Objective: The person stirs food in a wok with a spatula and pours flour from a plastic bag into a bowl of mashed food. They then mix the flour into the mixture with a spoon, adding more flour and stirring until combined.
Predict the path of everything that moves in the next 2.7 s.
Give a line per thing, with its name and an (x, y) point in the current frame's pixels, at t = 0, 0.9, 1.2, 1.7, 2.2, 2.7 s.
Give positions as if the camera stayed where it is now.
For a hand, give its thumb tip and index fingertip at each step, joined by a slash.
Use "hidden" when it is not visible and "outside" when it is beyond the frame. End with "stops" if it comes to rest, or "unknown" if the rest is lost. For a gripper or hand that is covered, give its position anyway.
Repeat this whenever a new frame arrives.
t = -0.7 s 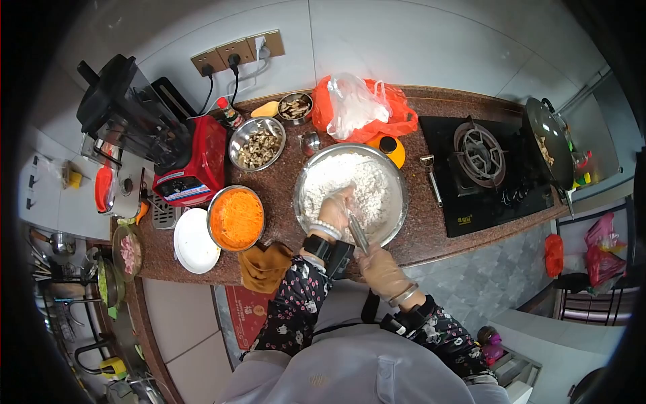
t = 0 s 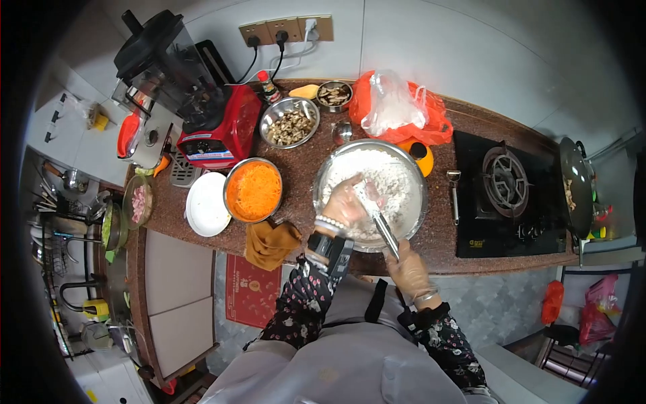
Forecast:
metal tongs: (378, 220) (388, 221) (391, 218) (393, 218) (394, 219) (399, 217)
left hand: (359, 172)/(366, 180) (368, 195)/(372, 185) (372, 191)/(371, 185) (366, 192)/(366, 183) (363, 198)/(365, 185) (358, 200)/(359, 188)
right hand: (386, 254)/(398, 248) (400, 253)/(409, 247) (408, 251)/(417, 245) (410, 248)/(407, 236) (413, 251)/(402, 246) (416, 249)/(417, 226)

